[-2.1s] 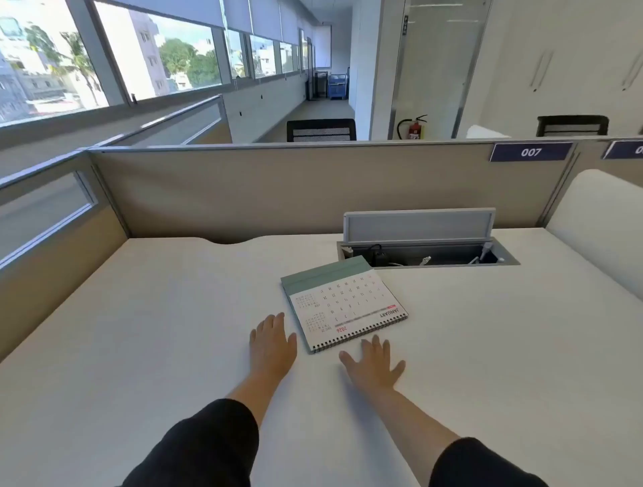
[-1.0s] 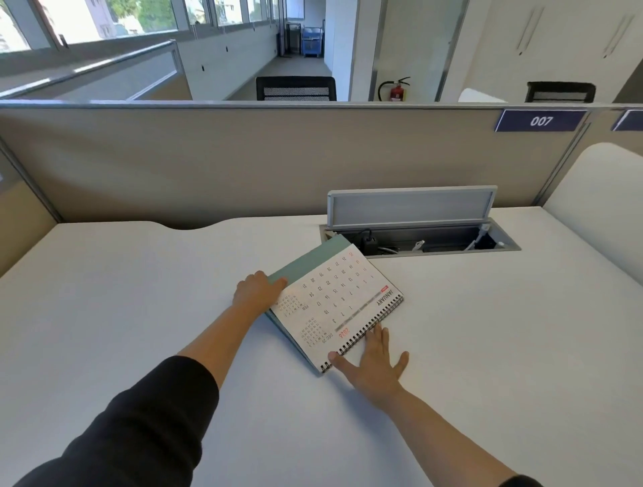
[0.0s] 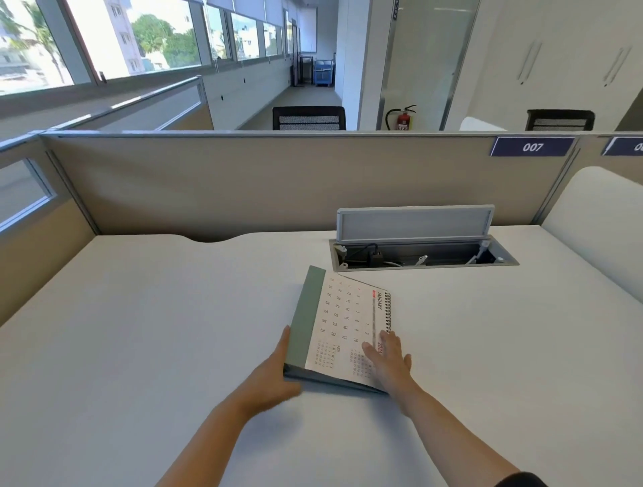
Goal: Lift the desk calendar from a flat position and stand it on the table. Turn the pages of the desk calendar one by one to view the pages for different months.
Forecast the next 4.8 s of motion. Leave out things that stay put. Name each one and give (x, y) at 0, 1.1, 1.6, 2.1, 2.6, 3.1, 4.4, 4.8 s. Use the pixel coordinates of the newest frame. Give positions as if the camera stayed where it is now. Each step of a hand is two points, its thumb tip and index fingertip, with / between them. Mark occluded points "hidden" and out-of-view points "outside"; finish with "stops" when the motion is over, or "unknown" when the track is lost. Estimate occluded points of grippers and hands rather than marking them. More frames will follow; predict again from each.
spiral-bound desk calendar: (342, 329) (338, 355) (329, 367) (318, 363) (312, 358) (309, 359) (312, 363) (313, 376)
left hand: (301, 384)/(294, 322) (260, 379)/(281, 355) (230, 391)/(248, 367) (241, 384)/(250, 385) (234, 381)/(241, 376) (226, 384)/(237, 368) (246, 422)/(236, 387) (190, 421)/(231, 398)
right hand: (364, 342)/(379, 328) (409, 327)/(409, 316) (384, 343)/(390, 341) (377, 336)/(382, 331) (367, 333)/(374, 324) (370, 356)/(382, 337) (390, 384)/(391, 388) (404, 347)/(384, 367)

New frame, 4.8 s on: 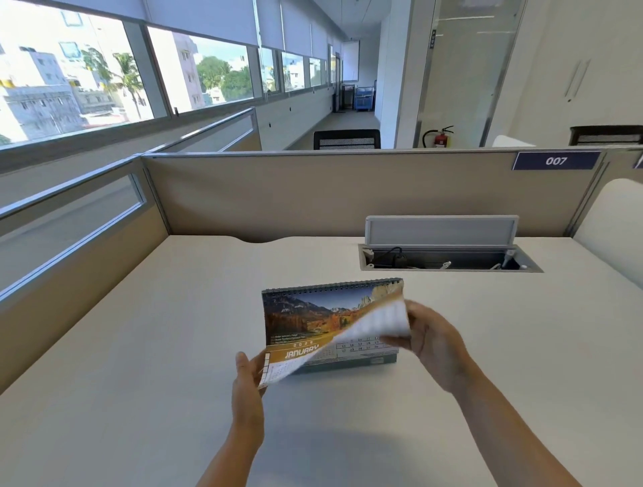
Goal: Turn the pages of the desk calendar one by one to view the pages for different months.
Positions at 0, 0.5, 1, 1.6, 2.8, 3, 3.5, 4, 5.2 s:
left hand: (243, 354)/(272, 347) (253, 355)/(277, 354) (265, 355)/(285, 355) (273, 371)/(282, 360) (277, 373)/(274, 358) (242, 368)/(264, 364) (273, 354)/(262, 329) (247, 252)/(273, 245) (268, 345)/(275, 323)
right hand: (404, 306)/(387, 317) (360, 274)/(349, 264) (410, 288)/(407, 275) (397, 347)/(385, 328) (391, 354)/(394, 351) (392, 350)/(390, 357) (417, 324)/(389, 346) (397, 345)/(389, 350) (407, 256)/(380, 253)

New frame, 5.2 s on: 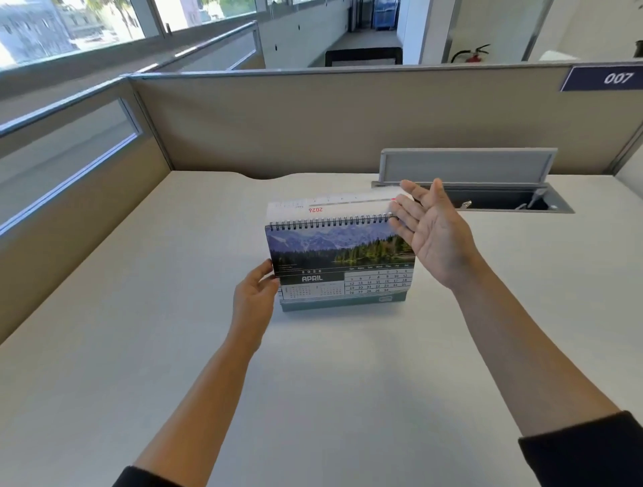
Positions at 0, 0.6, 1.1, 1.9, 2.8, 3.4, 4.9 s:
left hand: (274, 279)/(281, 258) (278, 293)/(282, 274) (278, 302)/(280, 288) (253, 299)/(270, 271) (270, 199)/(273, 208) (268, 259)/(275, 256) (275, 290)/(250, 247)
right hand: (430, 185)/(397, 183) (431, 273)/(430, 267) (408, 292)/(407, 282) (415, 277)/(409, 289) (441, 256)/(423, 260) (411, 274)/(404, 263) (418, 262)/(421, 274)

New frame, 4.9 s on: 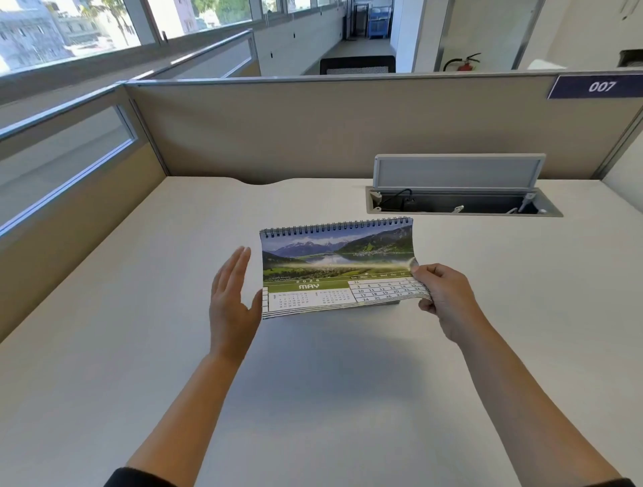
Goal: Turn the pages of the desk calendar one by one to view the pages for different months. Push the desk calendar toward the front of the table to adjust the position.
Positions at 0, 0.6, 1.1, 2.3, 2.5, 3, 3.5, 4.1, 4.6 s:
spiral-bound desk calendar: (339, 267) (337, 267) (337, 266) (342, 261) (337, 231) (317, 155) (309, 170) (305, 182) (306, 182)
left hand: (269, 294)/(245, 251) (272, 199)/(276, 205) (244, 223)/(259, 231) (279, 298)/(283, 289) (275, 268)/(277, 260) (265, 188)/(265, 182) (266, 197)/(265, 195) (265, 207)/(263, 206) (264, 207)/(264, 207)
right hand: (410, 265)/(413, 276) (428, 258)/(416, 264) (412, 276)/(408, 273) (402, 280)/(395, 277) (396, 251)/(390, 246) (364, 174)/(362, 179) (351, 186)/(350, 191) (348, 193)/(348, 197) (344, 194)/(347, 200)

